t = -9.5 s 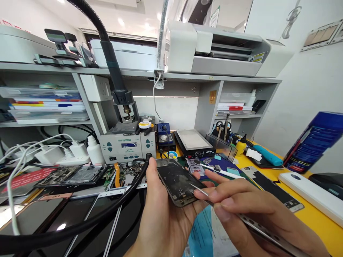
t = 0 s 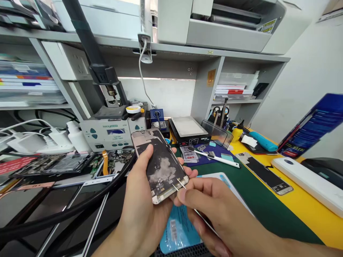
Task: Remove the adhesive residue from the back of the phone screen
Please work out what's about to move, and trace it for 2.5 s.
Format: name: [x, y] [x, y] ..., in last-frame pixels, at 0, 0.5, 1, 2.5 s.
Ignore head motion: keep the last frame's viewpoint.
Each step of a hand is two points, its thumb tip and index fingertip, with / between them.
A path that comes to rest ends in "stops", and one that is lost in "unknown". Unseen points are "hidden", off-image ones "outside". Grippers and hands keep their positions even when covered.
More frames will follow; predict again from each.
phone screen panel: hidden [159, 166] [158, 165] [155, 159]
metal tweezers: [197, 212] [196, 212] [196, 212] [197, 219]
right hand: [174, 197]/[181, 208] [173, 195]/[177, 209] [175, 196]/[183, 210] [162, 200]/[181, 223]

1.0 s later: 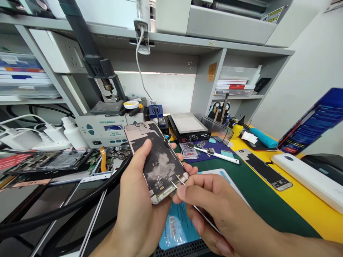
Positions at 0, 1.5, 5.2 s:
phone screen panel: [156, 161] [153, 155] hidden
metal tweezers: [196, 208] [196, 216] [200, 213]
left hand: [153, 144]/[167, 148] [144, 137]/[176, 140] unknown
right hand: [174, 192]/[182, 207] [160, 197]/[180, 220] [163, 189]/[183, 212]

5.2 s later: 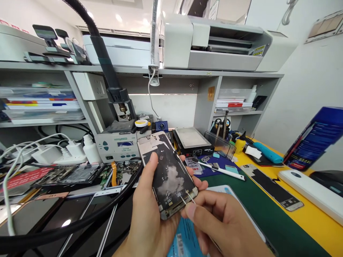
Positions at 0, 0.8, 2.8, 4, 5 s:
phone screen panel: hidden [169, 178] [163, 169] [161, 170] [163, 173]
right hand: [173, 203]/[190, 227] [179, 193]/[191, 219] [179, 206]/[181, 230] [180, 205]/[182, 233] [173, 206]/[185, 232]

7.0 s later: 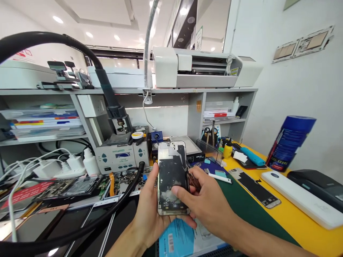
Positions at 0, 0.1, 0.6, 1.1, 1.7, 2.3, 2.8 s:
phone screen panel: [173, 178] [174, 177] [179, 167] stops
metal tweezers: [194, 183] [195, 182] [197, 172] [196, 172] [198, 172] stops
left hand: [161, 166]/[194, 182] [161, 166]/[196, 182] [185, 176]/[185, 175] [191, 180]/[187, 177] [181, 174]/[186, 179] [185, 177]/[187, 179] [184, 176]/[186, 178]
right hand: [172, 187]/[184, 189] [175, 184]/[186, 190] [185, 167]/[193, 182] [185, 169]/[191, 183] [187, 176]/[183, 174] [186, 179]/[187, 180] [186, 181]/[187, 182]

